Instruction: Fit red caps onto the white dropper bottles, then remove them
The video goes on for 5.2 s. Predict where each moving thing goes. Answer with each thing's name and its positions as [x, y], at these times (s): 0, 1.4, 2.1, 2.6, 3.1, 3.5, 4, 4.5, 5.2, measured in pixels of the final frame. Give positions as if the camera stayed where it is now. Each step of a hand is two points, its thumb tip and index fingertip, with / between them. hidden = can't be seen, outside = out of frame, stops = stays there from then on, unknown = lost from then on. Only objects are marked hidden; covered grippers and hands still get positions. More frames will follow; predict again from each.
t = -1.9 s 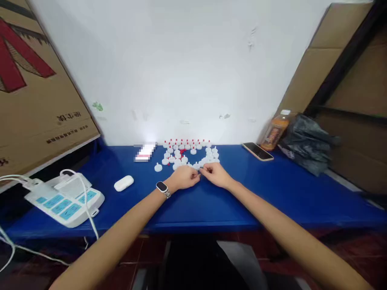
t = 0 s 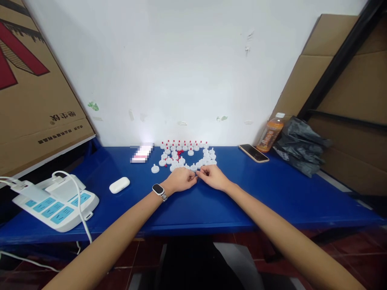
left hand: [196, 178]/[188, 184] [190, 167]/[187, 163] [184, 170]/[180, 168] [184, 170]/[180, 169] [184, 170]/[181, 169] [187, 171]/[183, 171] [190, 175]/[186, 175] stops
right hand: [197, 173]/[207, 179] [193, 158]/[194, 161] [185, 152]/[185, 151] [182, 151]/[184, 151] [183, 151]/[185, 153] [190, 160]/[193, 159] [188, 165]/[192, 166] [186, 166]/[190, 168] [186, 167]/[191, 169]

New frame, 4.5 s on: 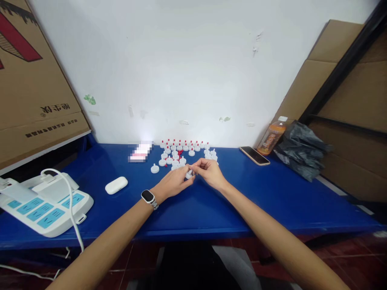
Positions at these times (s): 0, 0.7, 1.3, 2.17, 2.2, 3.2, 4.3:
white dropper top: [189, 174] [189, 174] [192, 151] [193, 151] [193, 150] [184, 151] hidden
small red cap: [190, 168] [191, 168] [192, 156] [193, 145] [193, 144] hidden hidden
left hand: [193, 178]/[191, 176] [195, 178]/[191, 176] [192, 153]/[194, 151] [187, 155]/[191, 150] [185, 154]/[189, 149] [175, 161]/[179, 160] [171, 146]/[173, 148]
right hand: [190, 167]/[193, 170] [190, 168]/[194, 171] [205, 142]/[207, 143] [194, 147]/[192, 148] [194, 147]/[192, 148] [186, 148]/[185, 149] [183, 151]/[180, 154]

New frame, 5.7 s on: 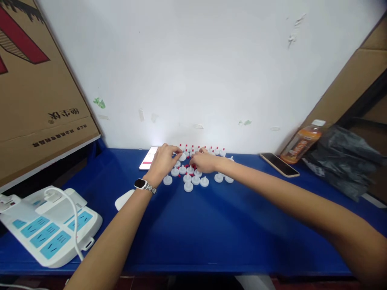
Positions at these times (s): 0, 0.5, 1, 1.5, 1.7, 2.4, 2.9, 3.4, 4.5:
left hand: [181, 154]/[182, 155] [180, 154]/[181, 154] [181, 155]/[183, 155] [185, 152]/[185, 153] [187, 152]/[188, 153] [189, 153]/[191, 153] [190, 153]/[190, 152] [190, 163]/[190, 163] [179, 157]/[179, 157]
right hand: [199, 167]/[192, 169] [195, 158]/[191, 159] [196, 163]/[192, 167] [199, 162]/[195, 164] [199, 162]/[194, 165] [196, 159]/[193, 159] [202, 162]/[200, 160] [200, 154]/[199, 153] [214, 178]/[209, 177]

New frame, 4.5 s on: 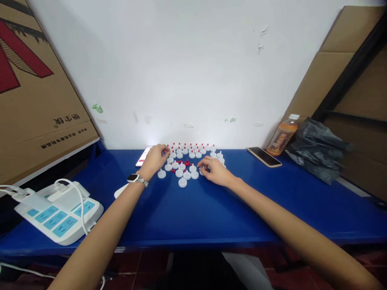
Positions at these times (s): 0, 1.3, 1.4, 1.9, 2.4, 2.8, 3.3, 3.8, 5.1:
white dropper top: hidden hidden hidden hidden [182, 167] [185, 166] [179, 165] [186, 165] [192, 170]
small red cap: hidden hidden hidden hidden hidden hidden [190, 161] [199, 151] [192, 164]
left hand: [170, 152]/[171, 153] [183, 153]/[183, 151] [185, 151]/[185, 151] [186, 148]/[185, 147] [193, 165]/[193, 164] [192, 168]/[193, 164] [185, 166]/[184, 165] [193, 168]/[192, 163] [199, 172]/[199, 159]
right hand: [202, 170]/[197, 168] [199, 163]/[197, 164] [201, 162]/[199, 164] [203, 164]/[201, 164] [205, 162]/[204, 164] [198, 162]/[194, 161] [193, 165]/[191, 166] [198, 153]/[200, 154] [193, 164]/[197, 167]

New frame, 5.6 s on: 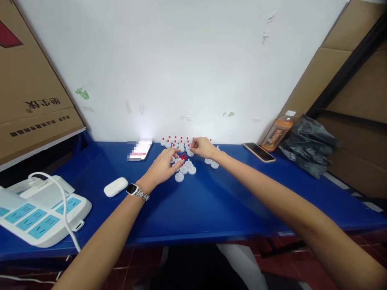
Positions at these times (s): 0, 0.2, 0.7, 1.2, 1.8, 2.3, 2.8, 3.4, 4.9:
white dropper top: hidden hidden [176, 159] [178, 155] [174, 157] [177, 158] [183, 161] [186, 162] [181, 152]
left hand: [183, 161]/[182, 152] [183, 161]/[182, 155] [181, 160]/[180, 160] [182, 155]/[184, 154] [180, 159]/[178, 159] [183, 160]/[181, 160] [188, 163]/[188, 160] [190, 165]/[191, 153] [184, 152]/[183, 157]
right hand: [192, 150]/[192, 149] [189, 151]/[188, 151] [189, 161]/[189, 162] [185, 147]/[184, 152] [183, 161]/[183, 160] [187, 153]/[189, 153] [189, 155]/[189, 156] [188, 158]/[192, 160] [195, 138]/[195, 139]

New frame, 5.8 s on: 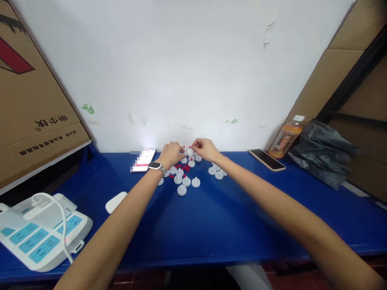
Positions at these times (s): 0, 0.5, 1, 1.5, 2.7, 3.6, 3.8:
white dropper top: hidden [177, 160] [180, 164] [178, 168] [179, 169] [183, 170] [183, 172]
left hand: [186, 155]/[183, 155] [176, 155]/[175, 156] [179, 160]/[178, 160] [181, 161]/[180, 163] [186, 172]/[188, 166] [186, 176]/[188, 157] [187, 176]/[190, 156]
right hand: [193, 148]/[192, 149] [188, 152]/[186, 154] [186, 161]/[180, 159] [183, 171]/[181, 167] [192, 173]/[191, 174] [189, 166]/[191, 165] [188, 167]/[190, 167]

